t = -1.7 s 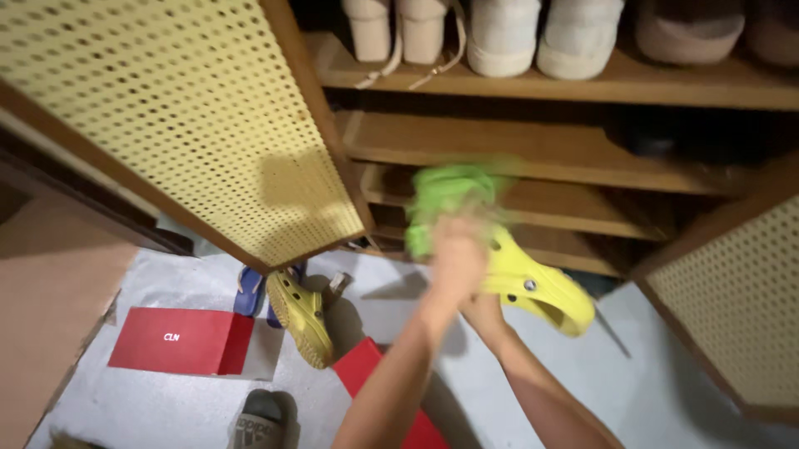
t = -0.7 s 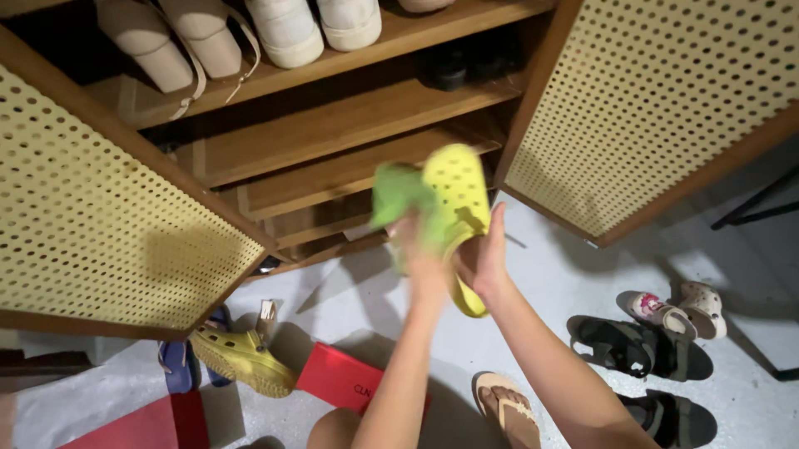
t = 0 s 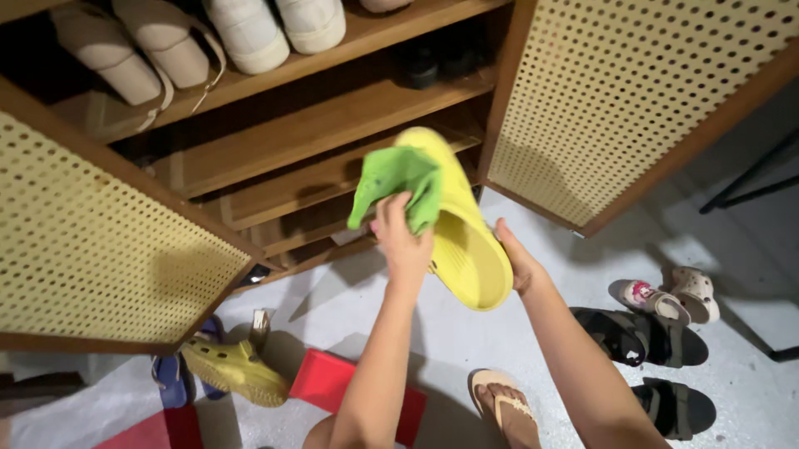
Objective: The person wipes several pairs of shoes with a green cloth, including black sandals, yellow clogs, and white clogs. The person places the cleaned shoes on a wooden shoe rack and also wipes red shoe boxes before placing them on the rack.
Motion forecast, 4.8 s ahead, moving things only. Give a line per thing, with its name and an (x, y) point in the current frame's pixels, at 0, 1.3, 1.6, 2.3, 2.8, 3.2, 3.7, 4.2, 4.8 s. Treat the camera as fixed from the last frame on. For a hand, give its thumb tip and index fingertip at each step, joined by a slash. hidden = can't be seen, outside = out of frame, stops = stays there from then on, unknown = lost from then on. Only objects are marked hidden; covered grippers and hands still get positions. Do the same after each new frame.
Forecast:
green cloth: (397, 182) (397, 337) (419, 323) (331, 163) (325, 326) (258, 439) (288, 422) (368, 333) (380, 147)
yellow clog: (457, 222) (411, 207) (376, 212) (298, 104) (298, 121) stops
yellow clog: (233, 370) (233, 370) (233, 370) (233, 370) (233, 370) (233, 370) (256, 381) (369, 264) (447, 221)
left hand: (424, 211)/(404, 190) (391, 313)/(362, 275) (413, 306)/(387, 287) (326, 133)/(297, 119) (302, 313)/(278, 306) (290, 388)/(285, 369) (275, 411)/(276, 403) (413, 346)/(413, 342) (408, 207)/(409, 178)
right hand: (495, 212)/(461, 220) (440, 223)/(414, 225) (428, 229)/(379, 233) (424, 213)/(418, 204) (383, 247)/(373, 243) (332, 286)/(327, 290) (327, 302)/(325, 307) (383, 246)/(367, 273) (431, 232)/(422, 225)

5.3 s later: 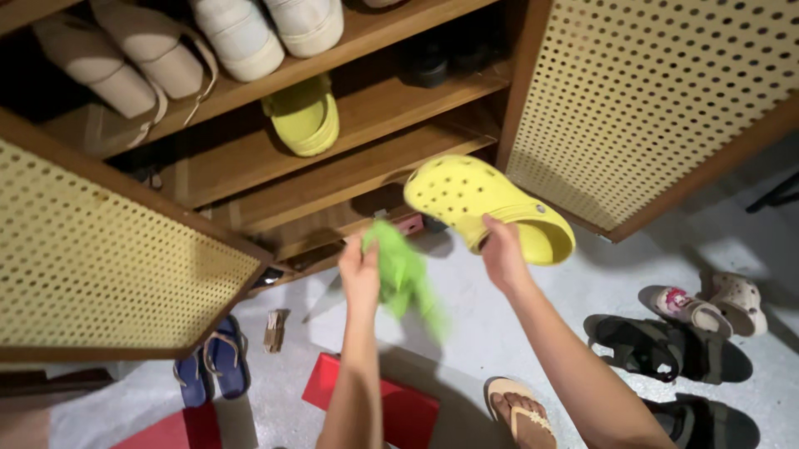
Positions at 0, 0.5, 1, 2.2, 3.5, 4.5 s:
green cloth: (402, 274) (458, 208) (380, 196) (422, 316) (422, 270) (378, 268)
yellow clog: (487, 208) (500, 227) (495, 217) (481, 183) (398, 183) (421, 227)
left hand: (372, 248)/(369, 233) (454, 224)/(457, 221) (445, 221)/(436, 194) (422, 317)/(423, 295) (370, 219)/(393, 206) (448, 220)/(445, 200)
right hand: (491, 215)/(483, 197) (500, 219)/(470, 202) (471, 214)/(456, 204) (529, 195)/(487, 179) (462, 245)/(443, 217) (450, 234)/(430, 238)

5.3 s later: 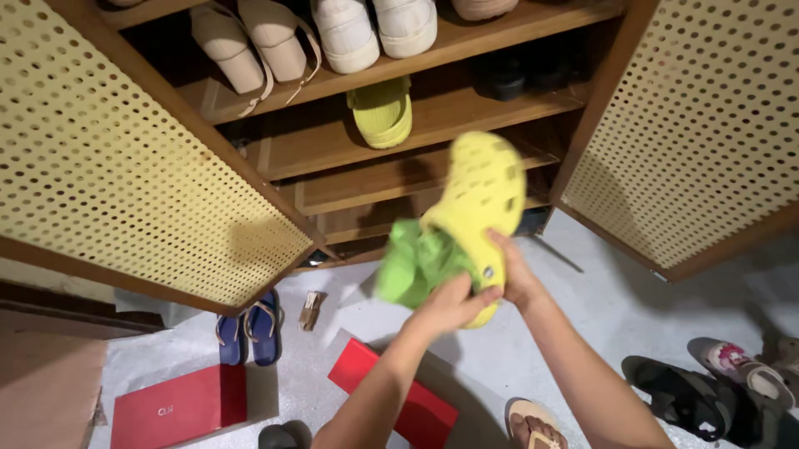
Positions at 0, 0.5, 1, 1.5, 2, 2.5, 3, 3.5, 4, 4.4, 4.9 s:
green cloth: (419, 262) (444, 242) (473, 257) (492, 265) (479, 232) (474, 220) (459, 167) (419, 179) (381, 169) (433, 164) (406, 176)
yellow clog: (381, 112) (381, 112) (381, 112) (381, 112) (381, 112) (381, 112) (381, 112) (381, 112) (367, 119) (354, 106) (354, 106)
yellow clog: (477, 218) (508, 211) (522, 211) (509, 221) (510, 217) (513, 216) (496, 231) (499, 242) (454, 149) (477, 137) (467, 136)
left hand: (491, 286)/(479, 265) (521, 291)/(506, 286) (458, 271)/(460, 242) (475, 283)/(490, 261) (452, 247)/(455, 221) (475, 245)/(485, 215) (474, 211)/(457, 178) (422, 160)/(409, 146) (377, 167)/(372, 129) (431, 179)/(438, 123) (429, 152)/(423, 99)
right hand: (502, 225)/(476, 222) (529, 221)/(499, 217) (531, 215)/(500, 208) (521, 221)/(495, 218) (507, 238)/(507, 217) (501, 245)/(514, 211) (496, 253)/(510, 215) (521, 254)/(486, 246) (491, 98)/(439, 109) (525, 116)/(472, 119) (497, 165)/(487, 143)

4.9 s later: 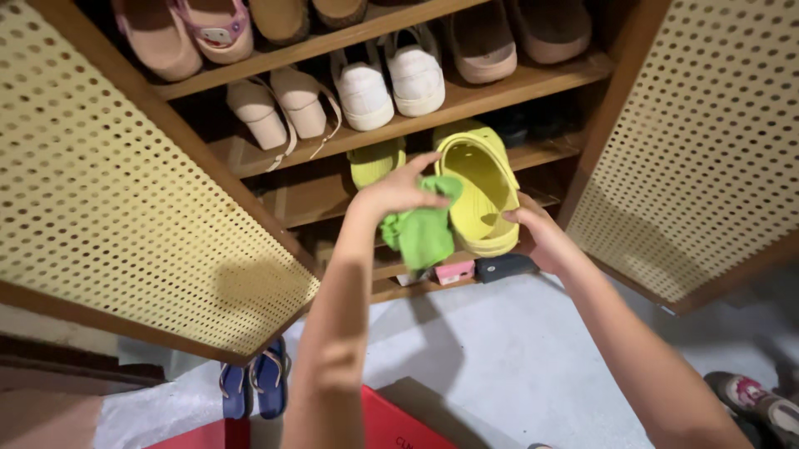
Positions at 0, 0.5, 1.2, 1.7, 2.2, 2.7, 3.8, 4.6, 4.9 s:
green cloth: (422, 227) (396, 221) (405, 212) (427, 215) (544, 381) (562, 391) (371, 384) (343, 416) (324, 331)
yellow clog: (376, 165) (373, 160) (374, 167) (398, 168) (390, 149) stops
yellow clog: (478, 187) (447, 149) (435, 162) (447, 139) stops
black strapped sandal: outside outside outside outside outside outside (439, 357) (442, 368) (384, 337)
black strapped sandal: hidden hidden hidden hidden outside outside (472, 337) (459, 350) (459, 350)
left hand: (443, 204)/(436, 156) (399, 206)/(379, 171) (396, 204)/(382, 186) (421, 211)/(397, 176) (537, 369)/(529, 347) (556, 382)/(550, 360) (355, 381)/(348, 376) (330, 420)/(322, 415) (333, 359)/(313, 337)
right hand: (509, 215)/(497, 193) (469, 125)/(463, 125) (453, 149)/(468, 124) (459, 197)/(475, 163) outside outside (462, 383)/(448, 352) (456, 326)/(440, 328) (382, 305)/(358, 314)

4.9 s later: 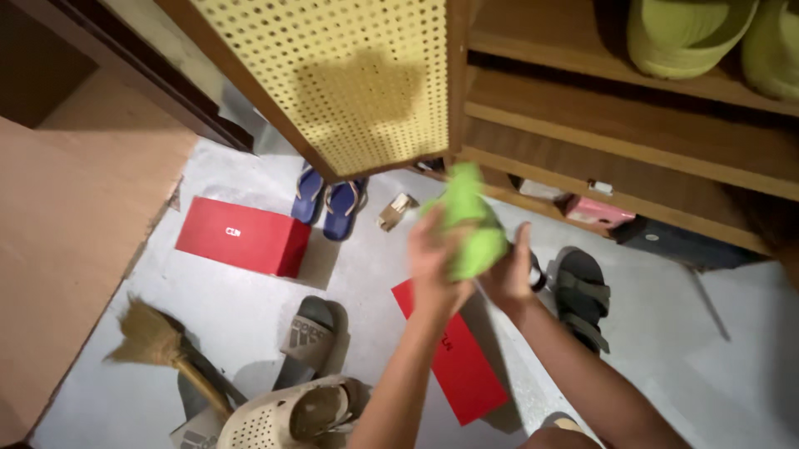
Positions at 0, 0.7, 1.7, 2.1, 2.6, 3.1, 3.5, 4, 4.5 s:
green cloth: (469, 227) (408, 209) (394, 166) (474, 241) (432, 210) (493, 171) (473, 185) (369, 176) (452, 169)
black strapped sandal: (524, 267) (488, 240) (473, 226) (488, 194) (466, 168) (479, 155) (489, 144) (490, 157) (469, 180)
left hand: (462, 261)/(457, 229) (408, 230)/(410, 200) (398, 203)/(393, 187) (454, 231)/(442, 200) (415, 181)/(414, 153) (488, 240)/(481, 213) (490, 236)/(481, 190) (424, 203)/(408, 184) (439, 186)/(445, 168)
right hand: (531, 225)/(489, 215) (501, 178)/(416, 168) (515, 203)/(438, 187) (556, 195)/(476, 167) (553, 189)/(518, 180) (523, 197)/(492, 191) (526, 207)/(503, 181) (531, 212)/(506, 181) (504, 229)/(485, 192)

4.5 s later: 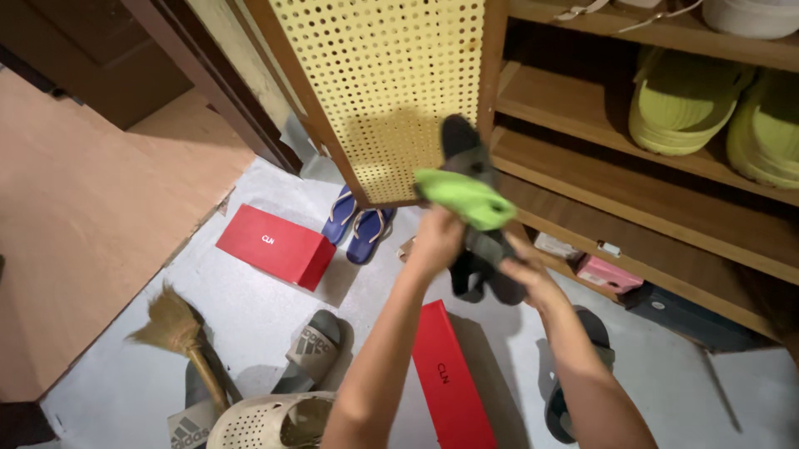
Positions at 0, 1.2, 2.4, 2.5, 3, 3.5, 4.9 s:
green cloth: (466, 198) (561, 226) (666, 292) (670, 339) (543, 216) (516, 113) (558, 381)
black strapped sandal: (479, 212) (637, 229) (768, 263) (767, 277) (593, 166) (567, 104) (603, 99)
black strapped sandal: (579, 372) (579, 372) (579, 372) (579, 372) (579, 372) (579, 372) (606, 321)
left hand: (453, 211)/(460, 197) (560, 235)/(565, 205) (665, 342)/(678, 327) (638, 347)/(654, 339) (562, 247)/(567, 202) (544, 131)/(548, 113) (590, 325)/(587, 333)
right hand: (505, 257)/(493, 226) (664, 279)/(627, 266) (722, 335)/(725, 302) (738, 337)/(736, 300) (611, 196)/(560, 188) (590, 205)/(551, 205) (624, 379)/(651, 353)

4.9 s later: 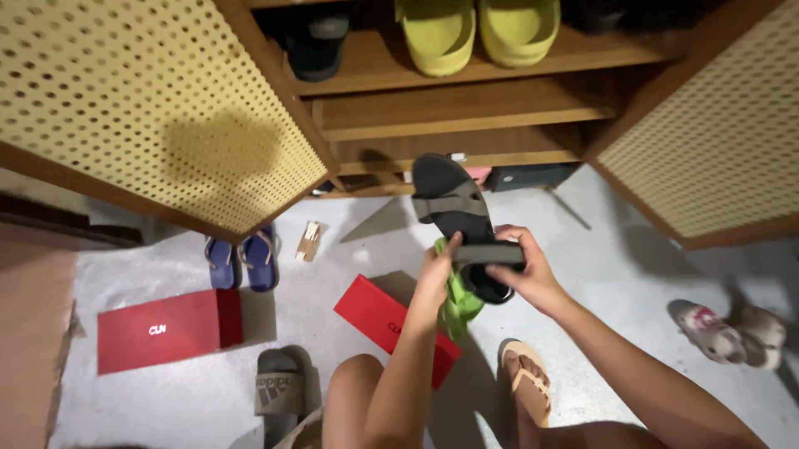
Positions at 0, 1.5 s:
green cloth: (457, 299) (480, 204)
black strapped sandal: (463, 227) (541, 276)
left hand: (455, 237)/(458, 243) (515, 195)/(510, 169)
right hand: (496, 269)/(503, 235) (566, 198)/(520, 176)

